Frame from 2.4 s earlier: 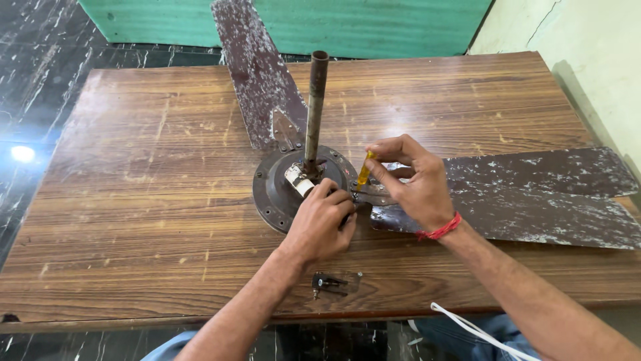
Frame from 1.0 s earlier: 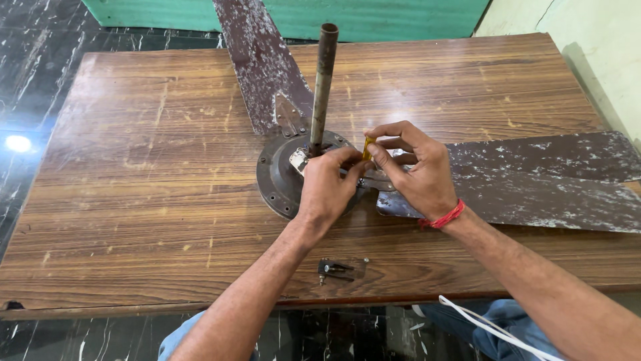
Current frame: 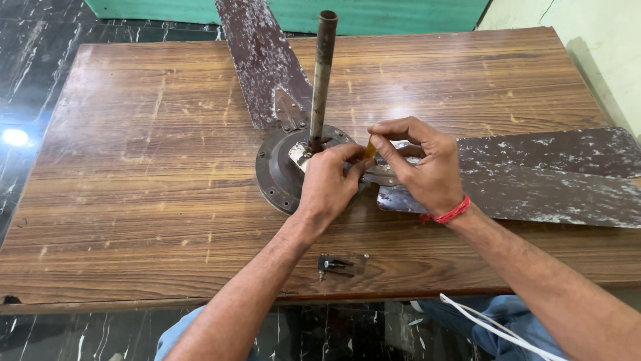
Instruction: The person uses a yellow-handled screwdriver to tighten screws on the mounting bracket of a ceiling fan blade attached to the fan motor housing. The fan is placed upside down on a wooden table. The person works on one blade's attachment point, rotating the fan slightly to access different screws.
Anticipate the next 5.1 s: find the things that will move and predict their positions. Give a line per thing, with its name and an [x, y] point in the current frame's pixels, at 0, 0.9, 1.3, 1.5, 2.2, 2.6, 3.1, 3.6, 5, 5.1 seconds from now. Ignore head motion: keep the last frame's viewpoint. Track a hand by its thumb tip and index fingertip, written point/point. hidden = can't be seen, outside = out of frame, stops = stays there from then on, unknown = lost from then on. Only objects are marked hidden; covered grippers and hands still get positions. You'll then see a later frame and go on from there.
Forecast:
left hand: [370, 160]/[367, 151] [362, 185]/[357, 189] [377, 230]/[363, 187] [369, 234]/[358, 181] [372, 235]/[358, 182] [371, 234]/[357, 182] [370, 234]/[357, 181] [367, 233]/[357, 181] [374, 234]/[358, 182] [373, 234]/[357, 182]

